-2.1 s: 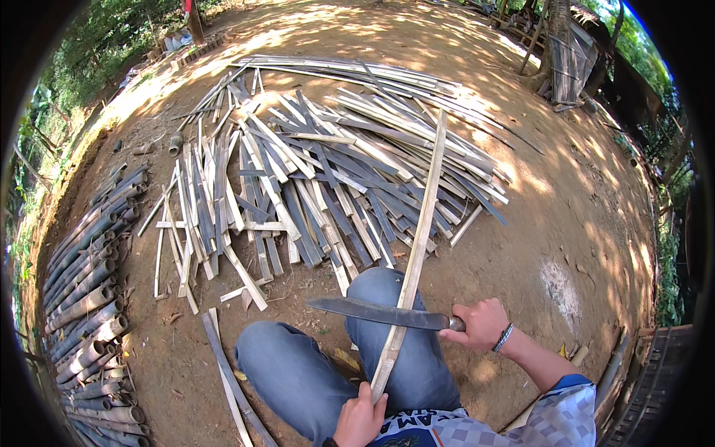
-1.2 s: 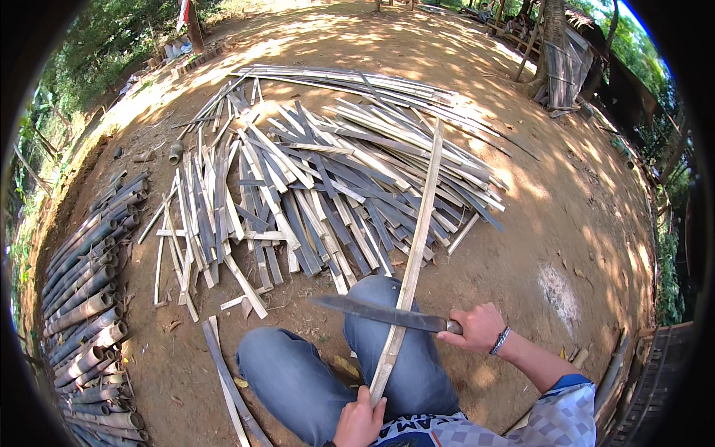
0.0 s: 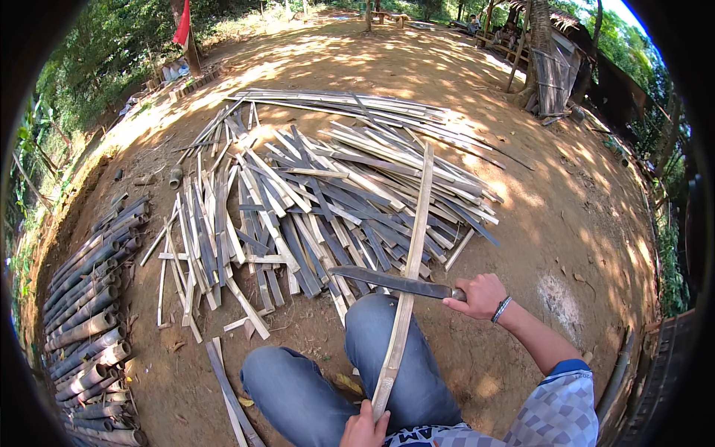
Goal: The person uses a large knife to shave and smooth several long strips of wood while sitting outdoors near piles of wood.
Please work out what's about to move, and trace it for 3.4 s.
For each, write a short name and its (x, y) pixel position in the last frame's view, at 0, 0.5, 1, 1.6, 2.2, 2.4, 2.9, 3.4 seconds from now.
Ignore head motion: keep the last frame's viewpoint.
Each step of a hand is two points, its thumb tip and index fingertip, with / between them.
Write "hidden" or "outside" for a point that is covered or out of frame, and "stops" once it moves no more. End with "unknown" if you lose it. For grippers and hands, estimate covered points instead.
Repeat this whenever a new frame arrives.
large knife with dark blade: (398, 284) (395, 306) (409, 258) (400, 292) (423, 291) (449, 245) (472, 223) (414, 279)
long pale bamboo strip: (410, 284) (409, 282) (411, 282) (414, 279) (437, 280) (448, 280) (444, 274) (420, 293)
left hand: (388, 416)/(373, 410) (386, 417)/(371, 410) (387, 417)/(372, 408) (382, 416)/(373, 413) (373, 422)/(373, 409) (374, 419)/(373, 405) (371, 409)/(367, 403) (375, 435)/(356, 422)
right hand: (443, 308)/(466, 302) (443, 316)/(466, 308) (448, 280)/(470, 281) (448, 310)/(474, 305) (467, 307)/(496, 305) (482, 274)/(508, 278) (495, 255)/(516, 263) (453, 314)/(476, 315)

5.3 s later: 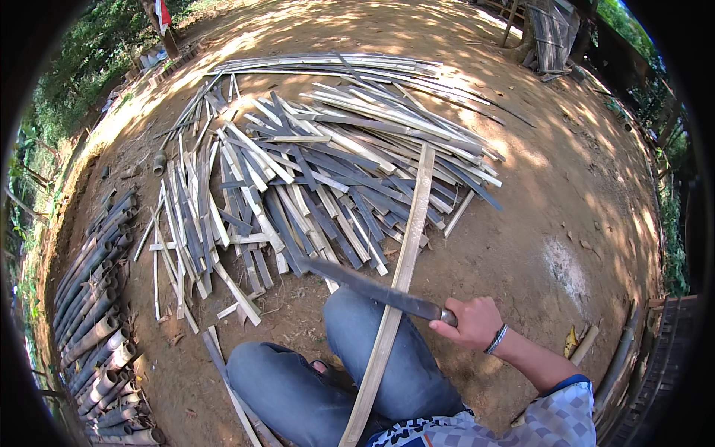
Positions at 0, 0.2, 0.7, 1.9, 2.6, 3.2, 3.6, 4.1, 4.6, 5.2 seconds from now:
large knife with dark blade: (380, 292) (381, 271) (393, 257) (375, 304) (375, 289) (379, 309) (381, 301) (401, 229) (395, 227) (416, 177)
right hand: (432, 320)/(459, 313) (431, 319)/(458, 311) (441, 304)/(467, 297) (435, 329)/(464, 316) (432, 321)/(460, 307) (438, 321)/(465, 307) (441, 313)/(467, 301) (447, 270)/(471, 266) (449, 245)/(470, 242) (439, 216)/(455, 226)

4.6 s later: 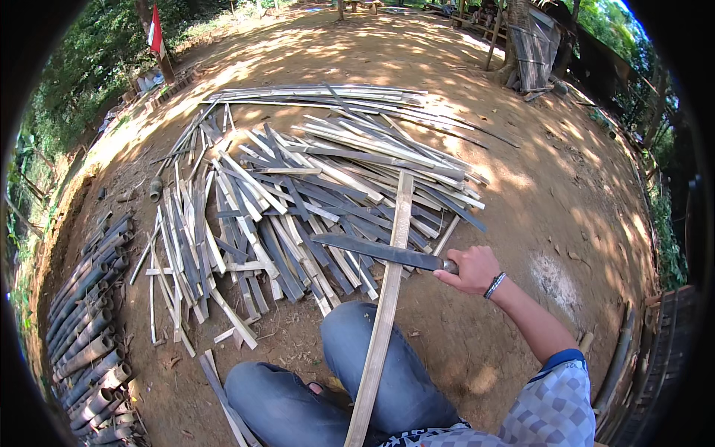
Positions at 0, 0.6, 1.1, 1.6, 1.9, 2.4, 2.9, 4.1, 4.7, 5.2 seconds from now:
large knife with dark blade: (385, 253) (404, 205) (282, 301) (280, 379) (287, 367) (288, 350) (287, 347) (290, 340) (288, 337) (280, 334)
long pale bamboo strip: (387, 306) (394, 306) (268, 401) (229, 428) (192, 397) (191, 378) (191, 379) (175, 351) (174, 355) (176, 360)
left hand: outside outside outside outside (103, 410)/(123, 408) (88, 391)/(105, 396) (91, 392)/(108, 397) (84, 337)/(104, 353) (86, 342)/(106, 357) (86, 352)/(106, 366)
right hand: (436, 267)/(457, 263) (425, 240)/(441, 249) (267, 323)/(281, 331) (258, 390)/(268, 398) (294, 384)/(310, 393) (304, 367)/(319, 371) (305, 360)/(321, 369) (310, 357)/(323, 366) (308, 355)/(322, 367) (302, 355)/(313, 367)

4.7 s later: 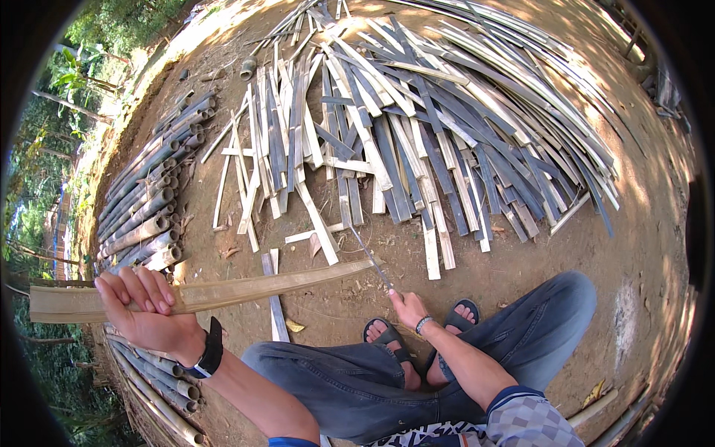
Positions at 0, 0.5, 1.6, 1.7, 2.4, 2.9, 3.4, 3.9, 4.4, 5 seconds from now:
large knife with dark blade: (373, 260) (367, 255) (378, 263) (376, 248) (380, 254) (375, 238) (383, 263) (382, 266) (384, 241) (378, 262)
left hand: (96, 279)/(123, 300) (97, 290)/(124, 308) (100, 294)/(127, 313) stops

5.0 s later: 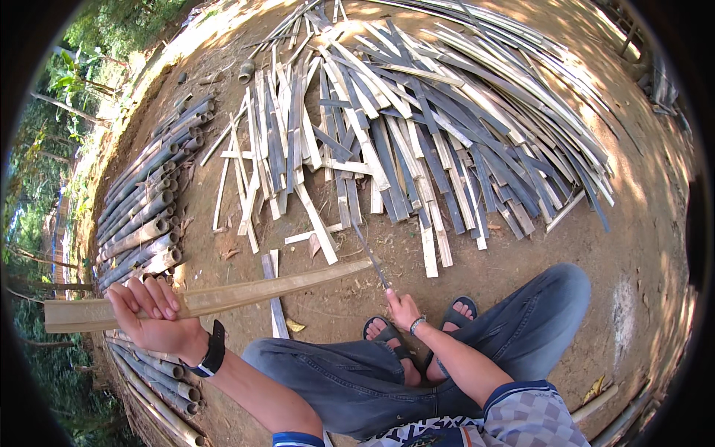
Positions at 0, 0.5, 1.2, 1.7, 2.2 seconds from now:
large knife with dark blade: (374, 261) (379, 267) (372, 225) (381, 240) (405, 246)
long pale bamboo strip: (234, 297) (234, 296) (226, 301) (212, 302) (156, 304)
right hand: (389, 287)/(393, 308) (388, 290)/(396, 308) (386, 266)/(384, 291) (392, 264)/(389, 290) (397, 269)/(410, 266)

